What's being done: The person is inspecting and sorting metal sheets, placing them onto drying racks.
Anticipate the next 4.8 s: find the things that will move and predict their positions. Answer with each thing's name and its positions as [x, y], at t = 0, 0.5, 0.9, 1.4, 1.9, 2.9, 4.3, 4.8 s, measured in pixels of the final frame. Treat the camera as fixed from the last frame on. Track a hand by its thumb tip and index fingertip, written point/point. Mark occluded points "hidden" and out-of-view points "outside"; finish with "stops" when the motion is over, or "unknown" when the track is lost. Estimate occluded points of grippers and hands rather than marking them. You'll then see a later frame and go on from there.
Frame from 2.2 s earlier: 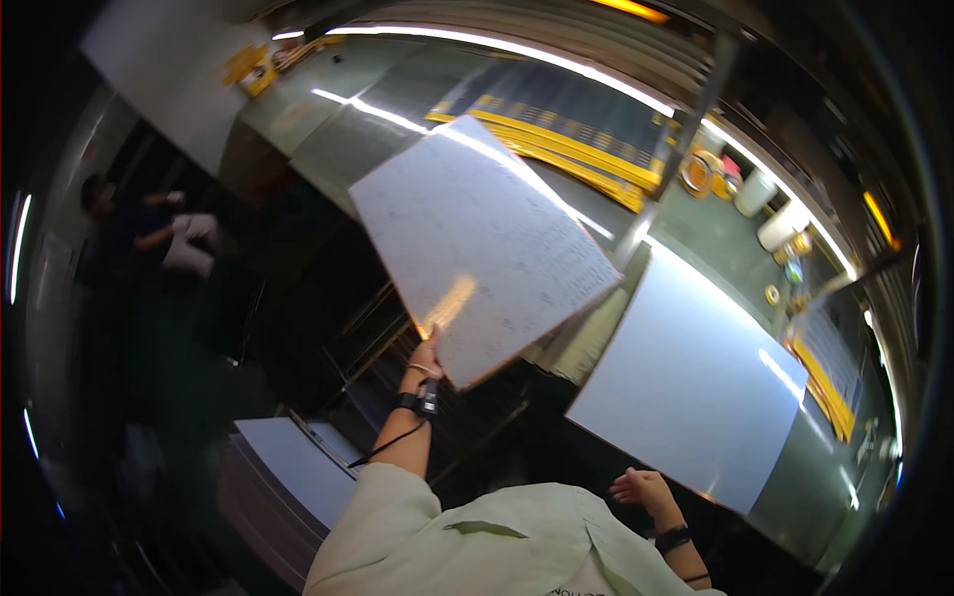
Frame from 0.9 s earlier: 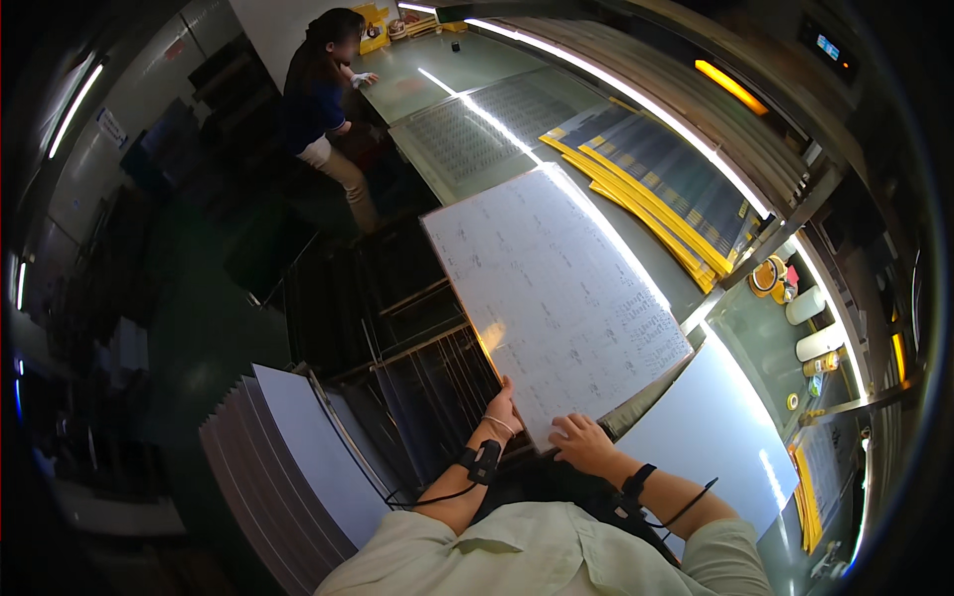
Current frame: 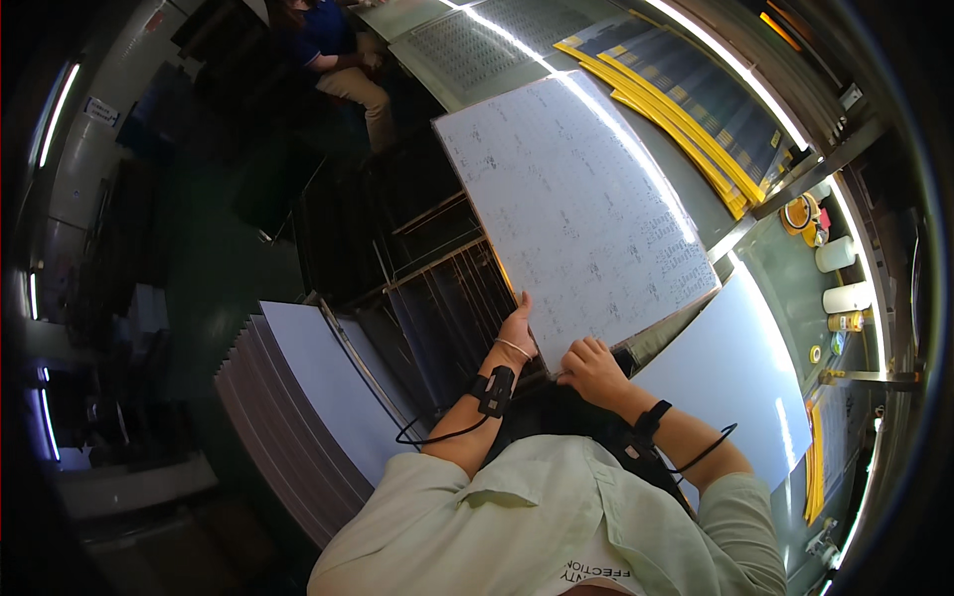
white copper-edged panel: [571, 216] [572, 213] [566, 218] [571, 210] [591, 210] stops
clear film with sparse markings: [571, 216] [572, 213] [567, 199] [580, 147] [718, 85] [664, 188] [579, 213] [585, 205]
left hand: [525, 290]/[554, 292] [527, 294]/[553, 295] [496, 293]/[528, 290] [594, 258]/[580, 205] [603, 249]/[581, 198] [555, 244]/[587, 231] [540, 283]/[546, 276] [542, 287]/[547, 278]
right hand: [566, 378]/[571, 369] [560, 379]/[557, 376] [615, 295]/[616, 297] [695, 204]/[685, 203] [820, 171]/[812, 157] [665, 323]/[661, 315] [710, 261]/[703, 265] [721, 256]/[712, 261]

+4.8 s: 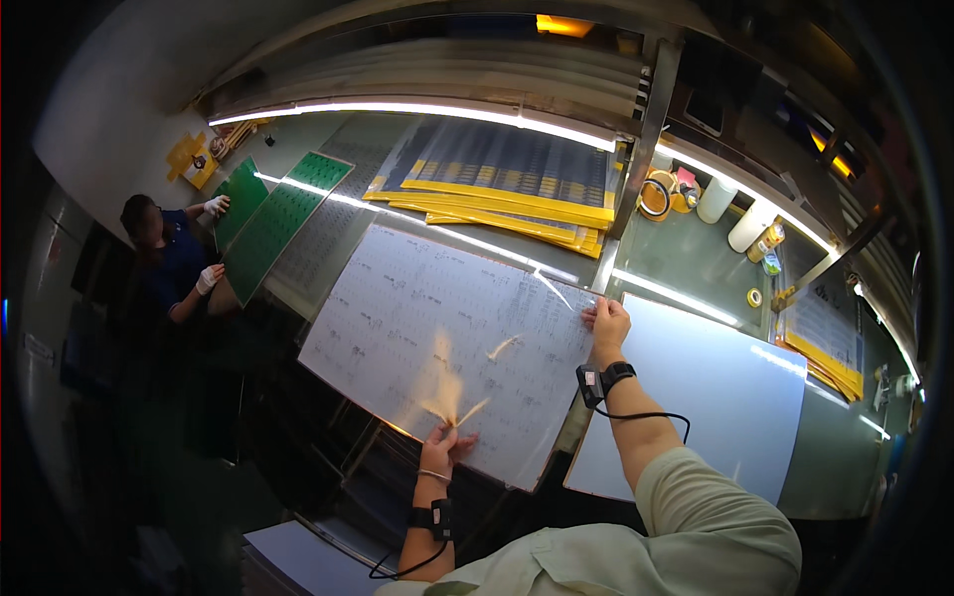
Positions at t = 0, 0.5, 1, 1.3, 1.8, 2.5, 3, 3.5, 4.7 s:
clear film with sparse markings: [450, 343] [453, 348] [457, 344] [457, 345] [460, 340] [507, 361] [622, 405] [678, 424] [706, 430]
left hand: [453, 432]/[455, 420] [415, 420]/[435, 401] [585, 374]/[568, 346] [592, 357]/[575, 331] [592, 357]/[576, 331] [412, 482]/[443, 466] [555, 470]/[564, 462] [526, 488]/[535, 482] [510, 479]/[509, 479]
right hand: [602, 298]/[596, 308] [591, 307]/[600, 294] [588, 308]/[592, 295] [585, 309]/[587, 297] [579, 309]/[585, 303] [643, 290]/[629, 287] [734, 493]/[722, 503] [729, 530]/[725, 528] [766, 512]/[768, 514]

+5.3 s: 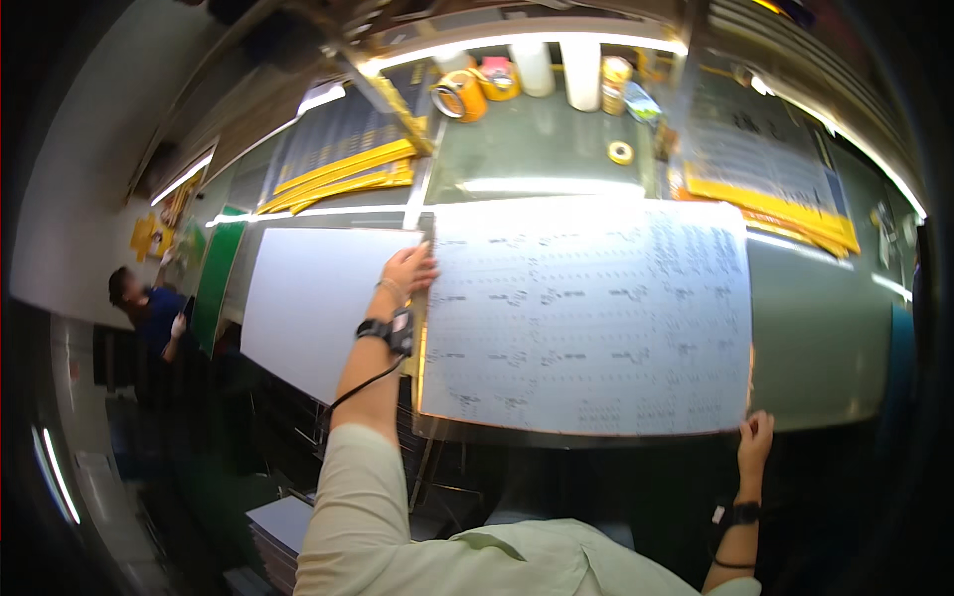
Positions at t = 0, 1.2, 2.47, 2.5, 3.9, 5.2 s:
white copper-edged panel: [320, 305] [320, 305] [320, 305] [320, 305] [365, 325] [331, 305]
white copper-edged panel: [584, 316] [584, 316] [578, 308] [577, 307] [557, 345] [557, 345]
left hand: [422, 249]/[425, 254] [439, 234]/[439, 219] [422, 399]/[430, 405] [421, 399]/[430, 406] [379, 442]/[382, 428] [321, 394]/[335, 350]
right hand: [745, 425]/[752, 426] [742, 430]/[754, 424] [641, 428]/[650, 387] [642, 427]/[647, 388] [465, 266]/[456, 266] [398, 382]/[395, 371]

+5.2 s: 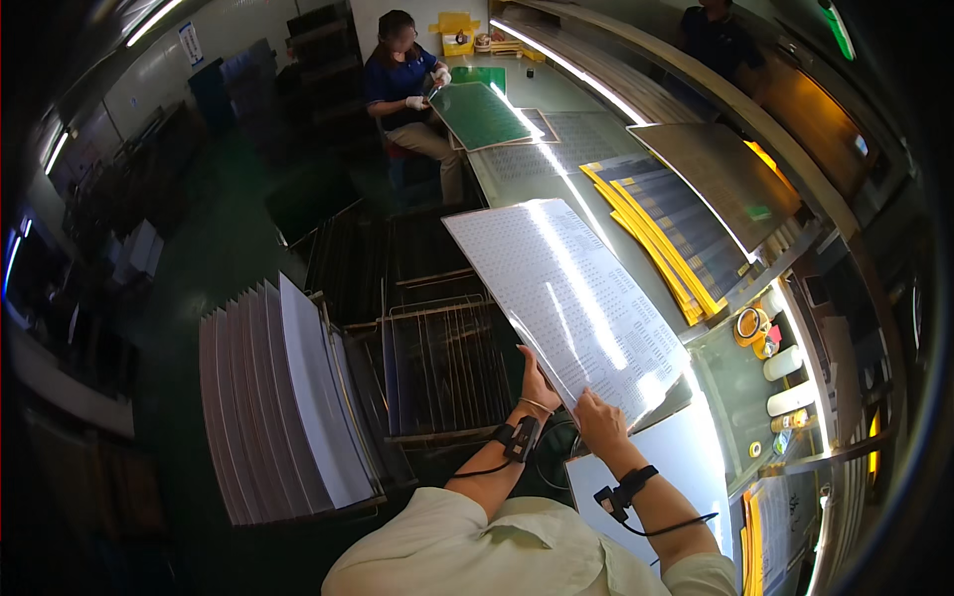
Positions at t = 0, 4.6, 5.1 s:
white copper-edged panel: [574, 305] [317, 414] hidden
clear film with dense grid print: [574, 305] [679, 516] [639, 537]
left hand: [522, 347]/[559, 339] [539, 417]/[544, 457] [537, 431]/[542, 424]
right hand: [578, 413]/[584, 406] outside outside

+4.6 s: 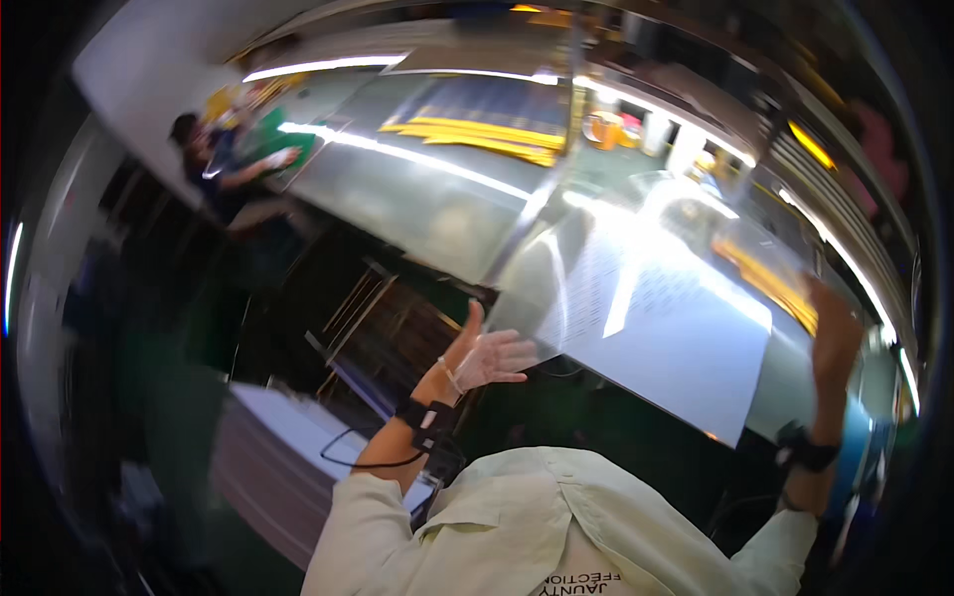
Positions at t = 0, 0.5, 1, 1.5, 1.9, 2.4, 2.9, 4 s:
clear film with dense grid print: [648, 283] [725, 345] [731, 352] [739, 351] [741, 350] [746, 344] [727, 304] [718, 284]
left hand: [477, 307]/[519, 341] [503, 330]/[505, 323] [559, 231]/[557, 233] [588, 205]/[587, 208] [591, 200]/[592, 202] [595, 205]/[595, 208] [592, 234]/[588, 234] [610, 235]/[614, 218]
right hand: [826, 291]/[817, 274] [710, 478]/[719, 478] [725, 476]/[725, 477] [725, 473]/[727, 477] [723, 474]/[726, 477] [724, 477]/[728, 481] [723, 489]/[727, 492] [726, 496]/[731, 497]

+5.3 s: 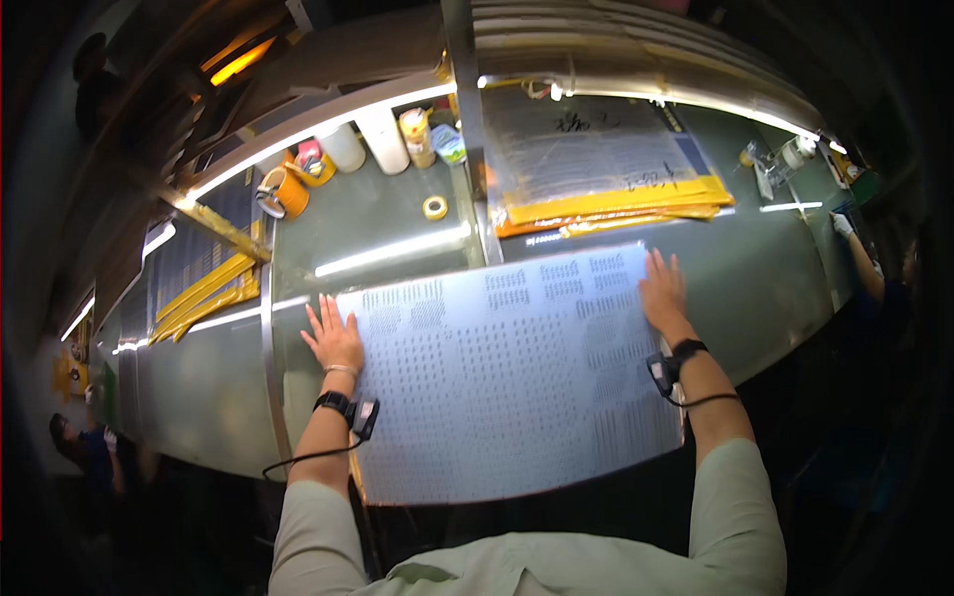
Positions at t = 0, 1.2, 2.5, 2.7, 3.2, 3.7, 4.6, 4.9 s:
white copper-edged panel: [514, 380] [119, 375] hidden hidden hidden hidden hidden hidden
clear film with dense grid print: [514, 380] [89, 482] hidden hidden hidden hidden hidden hidden
large film-covered printed panel: [125, 259] [125, 259] [158, 228] [160, 285] [237, 376] [256, 410] [235, 405] [235, 405]
small copper-edged printed panel: hidden hidden [111, 209] [101, 252] [155, 362] [214, 420] [221, 413] [221, 413]
left hand: [350, 319]/[327, 302] [139, 444]/[143, 414] [238, 519]/[244, 514] [170, 500]/[186, 482] [165, 429]/[189, 424] [248, 469]/[259, 474] [337, 552]/[341, 554] [334, 552]/[339, 555]
right hand: [647, 288]/[653, 262] [735, 368]/[745, 319] [182, 267]/[179, 259] [220, 312]/[218, 304] [355, 394]/[345, 380] [347, 375]/[346, 372] [362, 443]/[370, 446] [366, 467]/[372, 469]

